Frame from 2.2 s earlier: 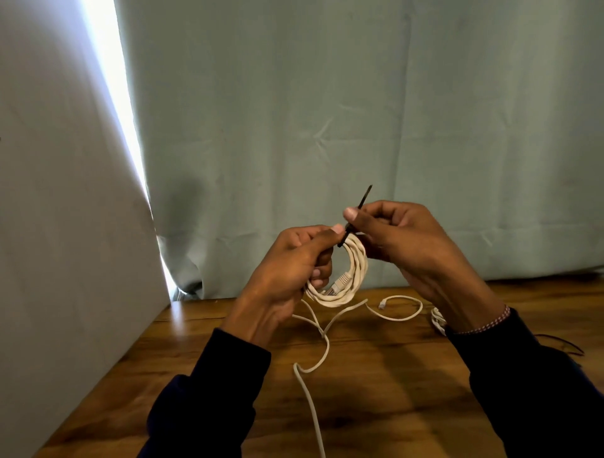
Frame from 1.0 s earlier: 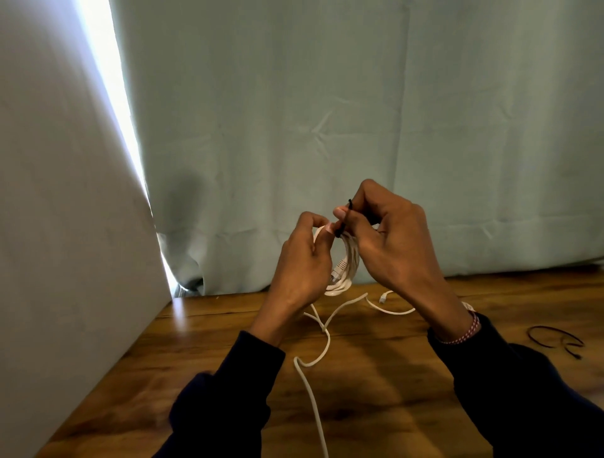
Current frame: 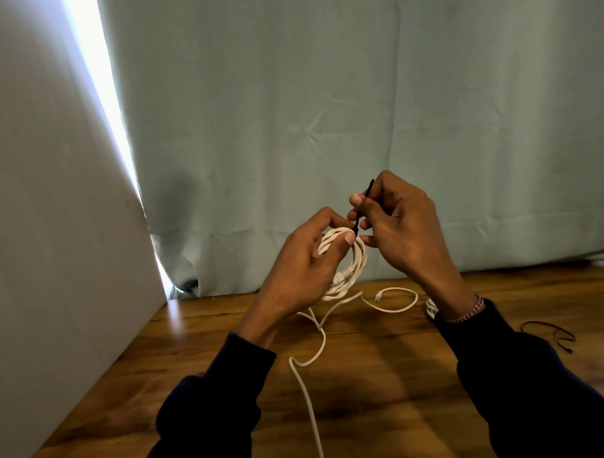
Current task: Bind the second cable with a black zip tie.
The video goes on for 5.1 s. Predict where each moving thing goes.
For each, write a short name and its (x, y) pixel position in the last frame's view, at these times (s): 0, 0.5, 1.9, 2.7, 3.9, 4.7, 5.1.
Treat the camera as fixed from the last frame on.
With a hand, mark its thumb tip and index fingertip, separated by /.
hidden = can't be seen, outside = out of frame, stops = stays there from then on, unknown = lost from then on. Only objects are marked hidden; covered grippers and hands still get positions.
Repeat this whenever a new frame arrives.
coiled white ethernet cable: (343, 263) (340, 261) (341, 261) (325, 245) (315, 244) (329, 249) (326, 249)
black zip tie: (358, 217) (351, 216) (352, 218) (325, 210) (316, 222) (335, 216) (335, 206)
left hand: (353, 231)/(353, 227) (346, 226)/(345, 223) (343, 225)/(348, 227) (322, 210)/(316, 207) (315, 214)/(315, 214) (329, 220)/(330, 215) (326, 220)/(326, 215)
right hand: (356, 193)/(362, 202) (353, 186)/(361, 198) (347, 202)/(351, 209) (332, 205)/(335, 204) (310, 241)/(312, 226) (325, 220)/(334, 203) (339, 213)/(330, 195)

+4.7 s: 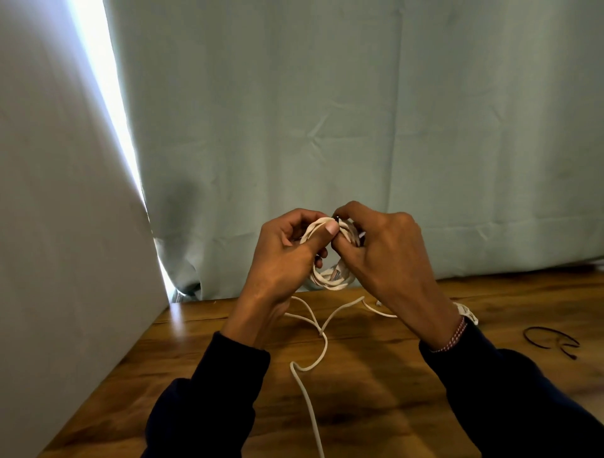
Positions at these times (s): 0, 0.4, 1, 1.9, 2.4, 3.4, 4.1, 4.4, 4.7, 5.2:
coiled white ethernet cable: (331, 253) (328, 254) (322, 251) (317, 248) (317, 252) (331, 258) (346, 262) stops
black zip tie: (337, 221) (337, 211) (329, 214) (323, 212) (320, 217) (340, 228) (354, 233) (352, 236) (357, 239) (354, 241)
left hand: (331, 225)/(332, 220) (328, 224)/(328, 220) (324, 219)/(324, 215) (315, 217)/(319, 214) (313, 217)/(314, 217) (328, 217)/(335, 214) (342, 221)/(347, 218) (342, 224)/(347, 219) (345, 228)/(351, 225) (346, 228)/(346, 223)
right hand: (327, 225)/(336, 208) (341, 218)/(332, 200) (338, 212)/(341, 198) (340, 222)/(334, 207) (344, 237)/(332, 217) (346, 232)/(365, 196) (359, 235)/(373, 208) (365, 244)/(374, 214) (366, 248)/(373, 219) (358, 247)/(368, 219)

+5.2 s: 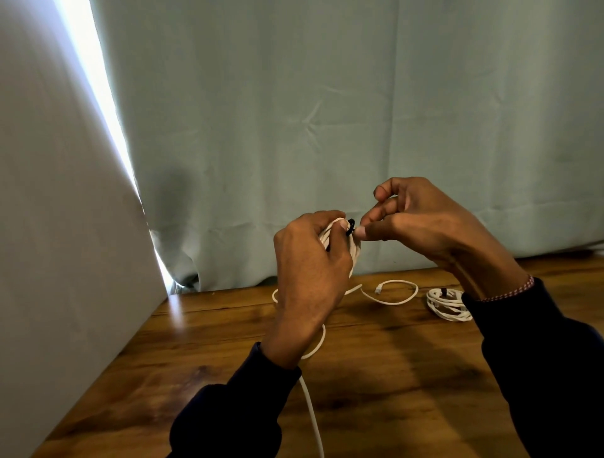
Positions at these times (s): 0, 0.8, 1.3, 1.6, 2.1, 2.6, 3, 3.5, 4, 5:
coiled white ethernet cable: (344, 251) (348, 258) (340, 254) (341, 244) (338, 237) (341, 237) (335, 239) (327, 234) (332, 229) (321, 245)
black zip tie: (350, 228) (358, 232) (355, 228) (347, 212) (336, 197) (338, 194) (343, 196) (336, 190) (326, 186) (321, 215)
left hand: (342, 215)/(341, 209) (349, 222)/(355, 217) (342, 221)/(355, 214) (329, 210)/(344, 201) (326, 201)/(334, 195) (337, 202)/(330, 194) (337, 207)/(334, 189) (330, 205)/(333, 192) (325, 198)/(327, 190) (315, 216)/(311, 206)
right hand: (353, 234)/(364, 205) (361, 234)/(374, 201) (365, 219)/(379, 197) (366, 207)/(363, 188) (359, 209)/(347, 194) (359, 186)/(360, 169) (349, 174)/(344, 162) (346, 186)/(338, 178) (345, 174)/(352, 154) (340, 216)/(328, 211)

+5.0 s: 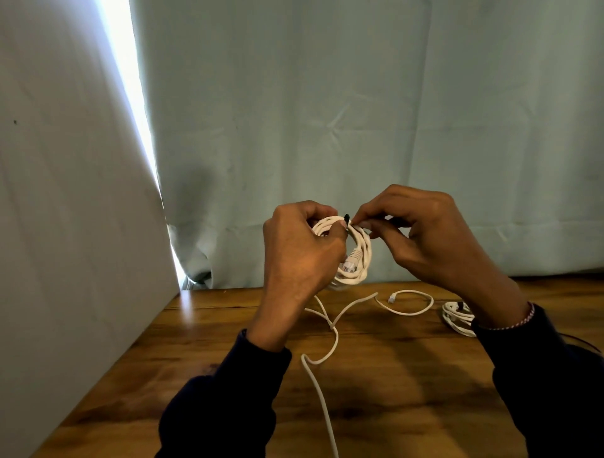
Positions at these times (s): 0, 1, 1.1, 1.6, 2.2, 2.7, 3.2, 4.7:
coiled white ethernet cable: (344, 250) (369, 260) (371, 261) (369, 266) (351, 262) (350, 260) (355, 256) (349, 250)
black zip tie: (347, 221) (390, 238) (392, 239) (388, 238) (366, 229) (367, 226) (370, 220) (360, 215)
left hand: (341, 221)/(337, 211) (401, 236)/(384, 225) (404, 237)/(388, 228) (378, 229)/(377, 220) (356, 225)/(356, 218) (352, 220)/(354, 212) (353, 215)/(355, 208) (343, 208)/(347, 203)
right hand: (367, 223)/(355, 217) (388, 250)/(395, 208) (390, 253)/(396, 211) (390, 249)/(396, 206) (372, 233)/(397, 195) (373, 223)/(401, 195) (390, 220)/(379, 218) (371, 211)/(354, 231)

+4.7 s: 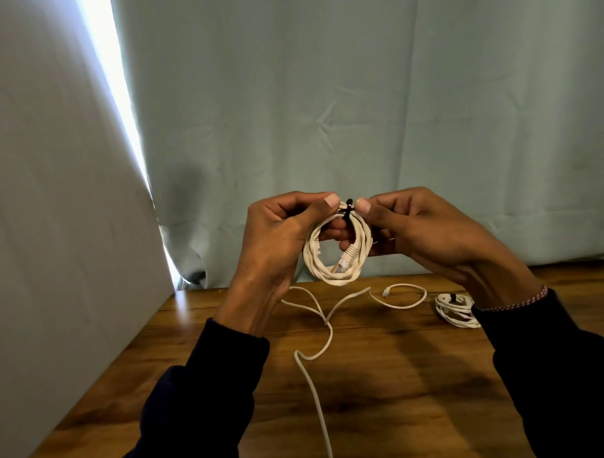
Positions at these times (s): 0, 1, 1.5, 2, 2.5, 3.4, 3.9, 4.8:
coiled white ethernet cable: (338, 246) (338, 258) (337, 247) (342, 238) (342, 238) (335, 231) (335, 227) (336, 243)
black zip tie: (348, 210) (346, 226) (344, 213) (349, 206) (346, 208) (332, 210) (334, 203) (338, 213)
left hand: (331, 203)/(335, 198) (338, 212)/(341, 213) (330, 202)/(335, 199) (339, 212)/(329, 206) (339, 213)/(331, 208) (322, 211)/(335, 220) (326, 206)/(338, 212) (334, 221)/(332, 199)
right hand: (358, 205)/(343, 226) (355, 225)/(347, 230) (346, 229)/(337, 225) (353, 224)/(343, 216) (347, 227)/(340, 212) (336, 223)/(350, 194) (338, 215)/(353, 196) (348, 216)/(337, 209)

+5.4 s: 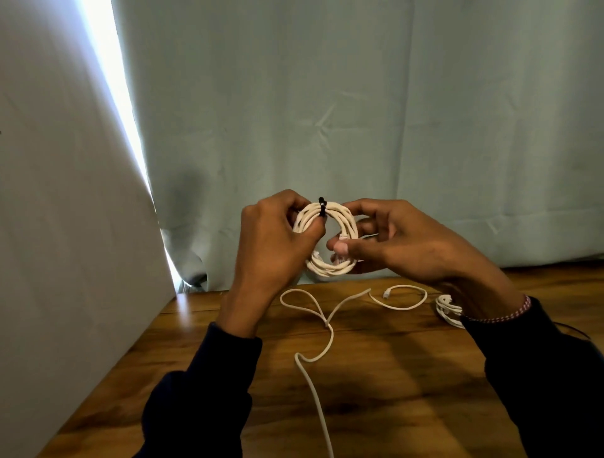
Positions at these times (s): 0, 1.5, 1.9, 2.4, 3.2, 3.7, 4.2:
coiled white ethernet cable: (327, 239) (344, 222) (338, 237) (332, 243) (335, 251) (334, 250) (345, 251)
black zip tie: (323, 207) (355, 224) (355, 260) (338, 274) (341, 281) (338, 279) (353, 281)
left hand: (327, 213)/(315, 204) (322, 251)/(327, 202) (307, 217)/(318, 218) (316, 217)/(315, 208) (316, 224)/(317, 218) (319, 224)/(312, 214) (325, 223)/(309, 215)
right hand: (335, 245)/(327, 215) (351, 226)/(345, 204) (351, 227)/(333, 203) (344, 214)/(337, 193) (349, 219)/(334, 208) (334, 239)/(334, 213) (339, 233)/(335, 217)

